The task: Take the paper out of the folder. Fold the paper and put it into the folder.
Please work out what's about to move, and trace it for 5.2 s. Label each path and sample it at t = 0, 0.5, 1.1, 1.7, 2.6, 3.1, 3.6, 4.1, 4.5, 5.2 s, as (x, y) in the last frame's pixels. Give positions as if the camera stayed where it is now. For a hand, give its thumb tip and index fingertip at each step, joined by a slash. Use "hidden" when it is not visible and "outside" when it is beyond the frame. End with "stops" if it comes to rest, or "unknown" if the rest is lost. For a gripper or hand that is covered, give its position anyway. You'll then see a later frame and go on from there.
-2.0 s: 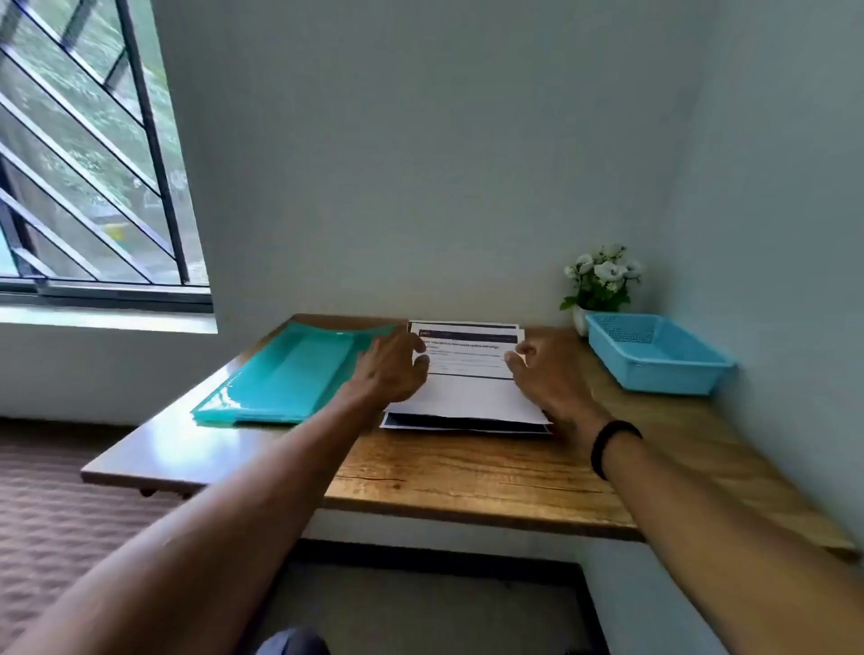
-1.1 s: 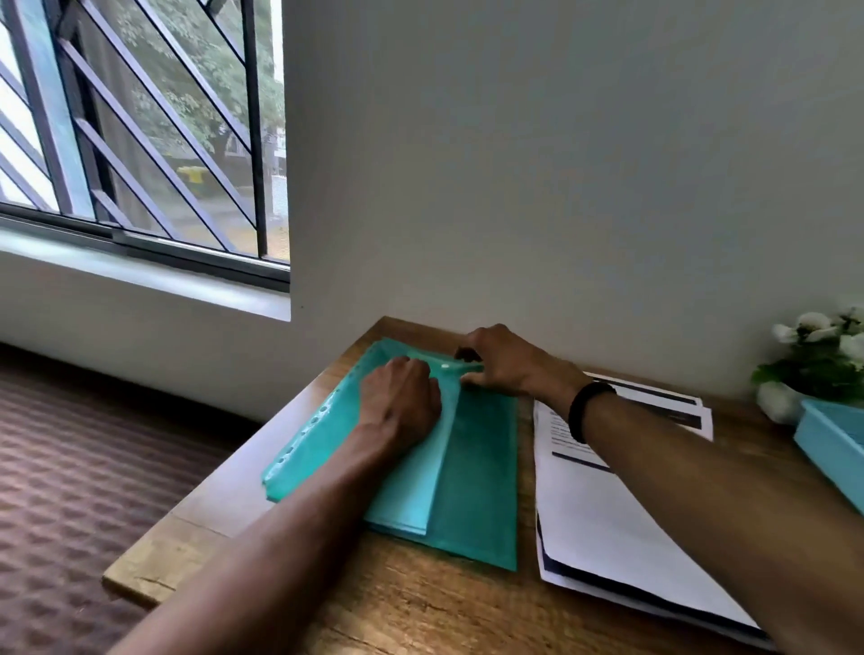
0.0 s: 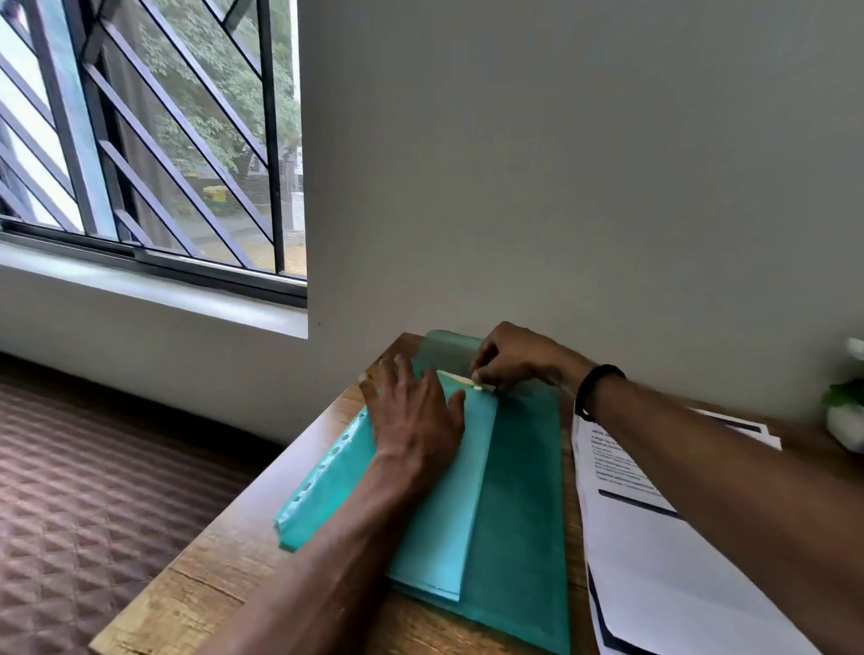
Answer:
teal plastic folder: (439, 486) (439, 490) (436, 491) (402, 538) (368, 484) stops
white envelope with yellow flap: (448, 486) (459, 446) (465, 400) (467, 382) stops
white envelope with yellow flap: hidden (449, 468) (461, 422) (457, 396) hidden hidden hidden hidden hidden hidden
printed white sheet with thin black bars: (689, 547) (689, 547) (689, 547) (689, 547) (700, 524) (688, 521) (680, 522) (695, 509) (706, 520) (698, 520)
left hand: (457, 391)/(428, 383) (449, 381)/(416, 351) (447, 380)/(418, 352) (426, 420)/(389, 395) (614, 412)/(598, 428) (614, 421)/(600, 406) (597, 399)/(588, 397) (605, 368)/(595, 363) (620, 423)/(623, 401) (582, 417)/(633, 415)
right hand: (478, 377)/(475, 377) (487, 359)/(481, 361) (492, 334)/(492, 317) (512, 320)/(497, 310) (782, 521)/(786, 469) (781, 482)/(776, 448) (791, 464)/(810, 432) (804, 450)/(832, 420) (812, 450)/(814, 435) (822, 446)/(805, 416)

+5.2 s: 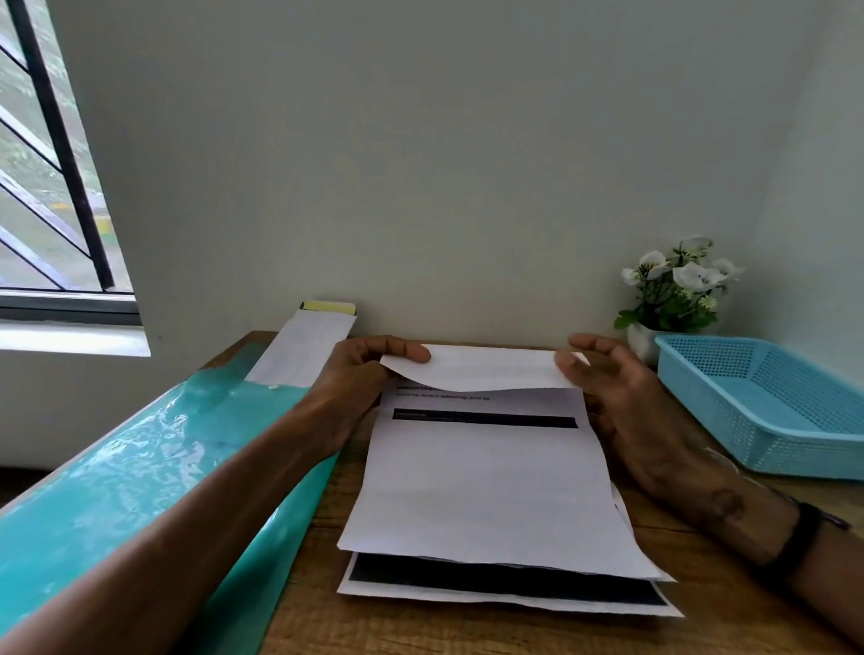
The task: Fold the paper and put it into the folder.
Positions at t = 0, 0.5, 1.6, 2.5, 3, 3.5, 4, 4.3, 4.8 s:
printed white sheet with thin black bars: (489, 446) (493, 434) (485, 416) (466, 390) (479, 388) (487, 384) (490, 423) (491, 405) (510, 431)
left hand: (390, 376)/(427, 363) (415, 354)/(420, 355) (415, 345)/(417, 351) (408, 347)/(403, 336) (405, 320)/(407, 340) (428, 348)/(405, 320) (492, 376)/(471, 382) (440, 361)/(395, 380) (290, 345)/(281, 340)
right hand: (563, 356)/(566, 336) (555, 382)/(580, 334) (576, 377)/(573, 358) (551, 392)/(571, 337) (559, 386)/(559, 370) (551, 383)/(544, 362) (529, 399)/(527, 385) (548, 393)/(547, 376) (503, 408)/(516, 386)

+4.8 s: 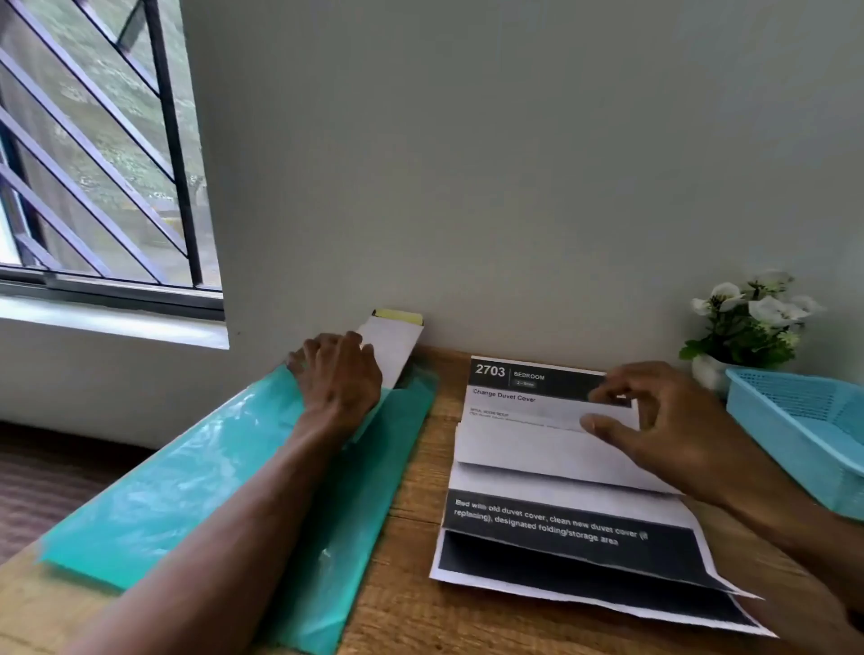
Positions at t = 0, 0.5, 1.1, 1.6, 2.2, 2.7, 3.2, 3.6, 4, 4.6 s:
white envelope with yellow flap: (374, 367) (377, 373) (379, 347) (403, 331) (444, 326) (469, 327) (465, 341) (480, 371) (469, 361) (473, 359)
printed white sheet with thin black bars: (560, 452) (541, 455) stops
left hand: (367, 348)/(356, 343) (356, 357)/(346, 335) (347, 335)/(336, 334) (354, 326)/(343, 321) (495, 359)/(453, 252) (469, 381)/(467, 270) (477, 387)/(490, 282) (497, 410)/(518, 313) (490, 397)/(506, 314) (476, 395)/(479, 301)
right hand: (577, 425)/(589, 405) (392, 364)/(416, 352) (420, 329)/(413, 329) (438, 307)/(435, 312) (502, 330)/(501, 335) (577, 302)/(567, 293) (564, 359)/(557, 333) (567, 393)/(556, 369) (555, 389)/(556, 375) (574, 386)/(584, 355)

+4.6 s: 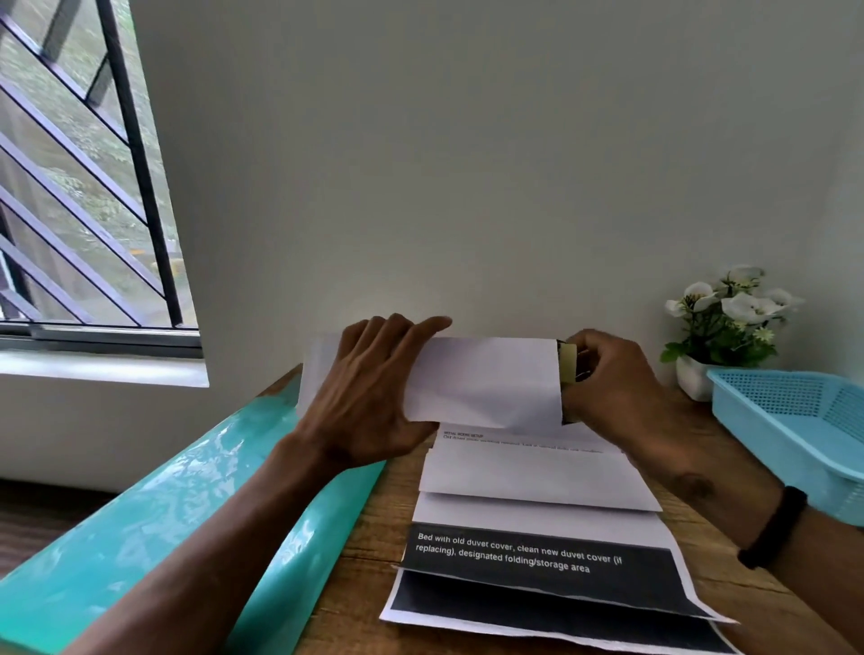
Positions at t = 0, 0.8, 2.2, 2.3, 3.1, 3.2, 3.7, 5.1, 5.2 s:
white envelope with yellow flap: (432, 381) (427, 391) (376, 338) (377, 334) (357, 348) (359, 349) (373, 357) (409, 357) (411, 357)
printed white sheet with thin black bars: (537, 477) (537, 477) (535, 475) (529, 454) (548, 358) (552, 363) (564, 388) (529, 361) hidden
left hand: (440, 418)/(436, 321) (479, 431)/(464, 330) (408, 381)/(362, 302) (393, 370)/(356, 298) (377, 379)/(361, 302) (380, 383)/(365, 303) (391, 396)/(389, 314) (433, 395)/(423, 310) (438, 395)/(428, 310)
right hand: (542, 400)/(549, 368) (516, 385)/(492, 370) (563, 466)/(552, 443) (568, 426)/(562, 416) (584, 342)/(567, 333) (584, 345)/(563, 338) (588, 366)/(563, 363) (517, 363)/(517, 354) (514, 369)/(506, 355)

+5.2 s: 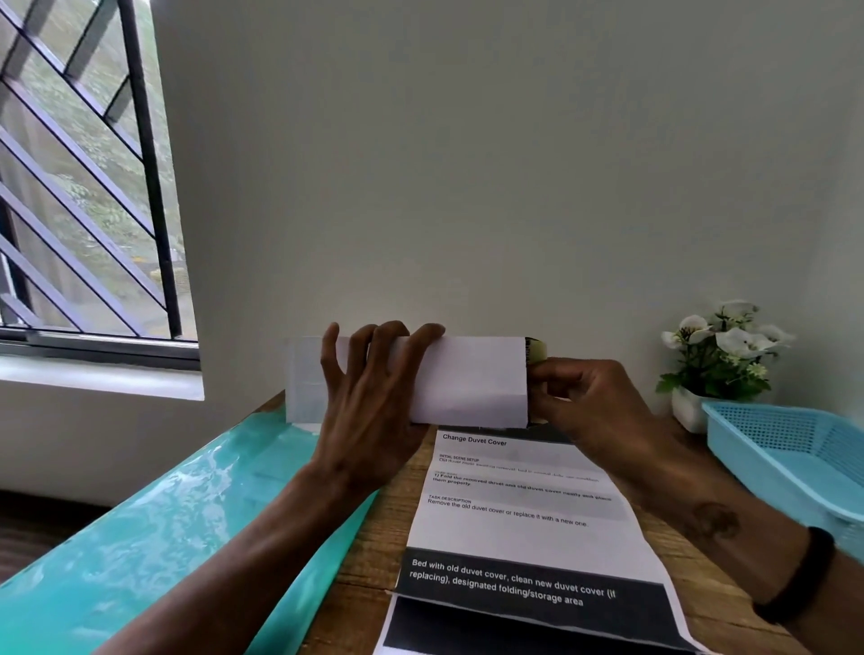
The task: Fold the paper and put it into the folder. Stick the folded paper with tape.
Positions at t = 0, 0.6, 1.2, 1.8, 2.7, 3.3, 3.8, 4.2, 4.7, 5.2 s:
white envelope with yellow flap: (412, 381) (443, 388) (482, 542) (508, 531) (509, 552) (533, 515) (508, 520) stops
printed sheet headed 2703 Change Duvet Cover: (527, 502) (527, 502) (601, 559) (587, 522) (581, 538) stops
printed sheet with wide black footer: (506, 632) (506, 632) outside (600, 631) (509, 636) stops
small roll of tape: (770, 558) (770, 558) (770, 558) (770, 558) (770, 558) (770, 558) (770, 558) (738, 547) (582, 436) (575, 461)
left hand: (437, 419)/(430, 334) (510, 430)/(455, 304) (469, 434)/(477, 428) (451, 457)/(460, 443) (471, 414)/(481, 419) (523, 443)/(504, 427) (510, 487)/(490, 449) (527, 448)/(521, 413) (581, 487)/(573, 410) (567, 491)/(571, 431)
right hand: (513, 396)/(506, 382) (548, 371)/(568, 350) (520, 442)/(509, 426) (552, 427)/(557, 411) (535, 394)/(540, 385) (551, 427)/(551, 422) (674, 508)/(656, 450) (735, 562)/(686, 492) (589, 480)/(596, 411) (606, 490)/(599, 444)

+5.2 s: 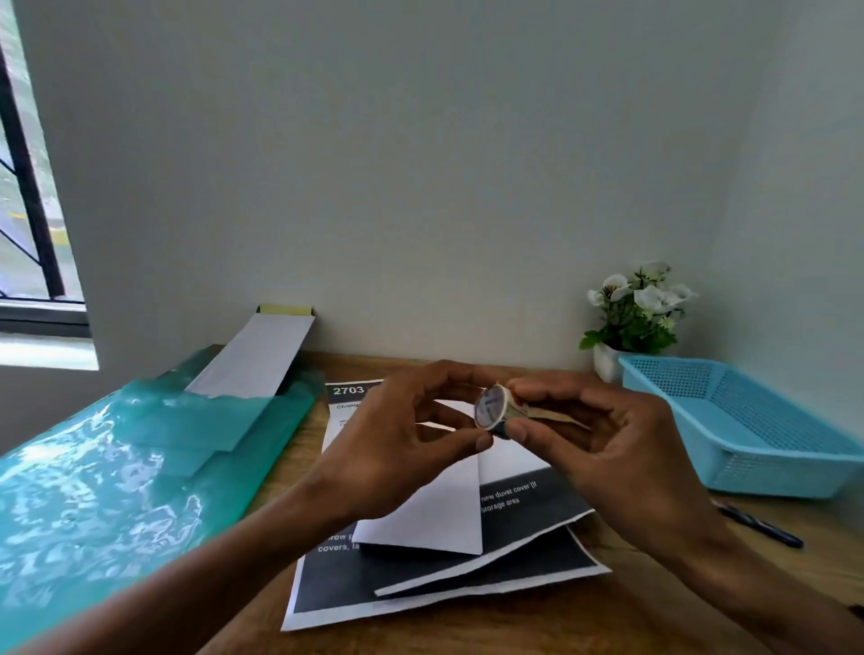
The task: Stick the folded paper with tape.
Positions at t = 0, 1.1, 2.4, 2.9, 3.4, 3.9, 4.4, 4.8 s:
white envelope with yellow flap: (429, 479) (429, 479) (429, 479) (457, 470) (428, 269) (441, 252) (445, 293) (447, 298)
small roll of tape: (495, 409) (516, 391) hidden (672, 495) stops
small piece of tape: hidden (593, 353) (445, 436) (481, 418) (504, 314) (484, 408) (473, 425) (470, 429)
left hand: (488, 441)/(495, 382) (519, 410)/(542, 365) (429, 418)/(420, 398) (421, 438)/(409, 407) (441, 400)/(440, 381) (436, 407)/(454, 397) (444, 423)/(455, 416) (460, 423)/(468, 420)
right hand: (524, 436)/(519, 391) (610, 349)/(608, 346) (455, 438)/(468, 414) (466, 473)/(495, 383) (504, 344)/(552, 282) (486, 409)/(512, 366) (479, 425)/(504, 387) (478, 427)/(501, 394)

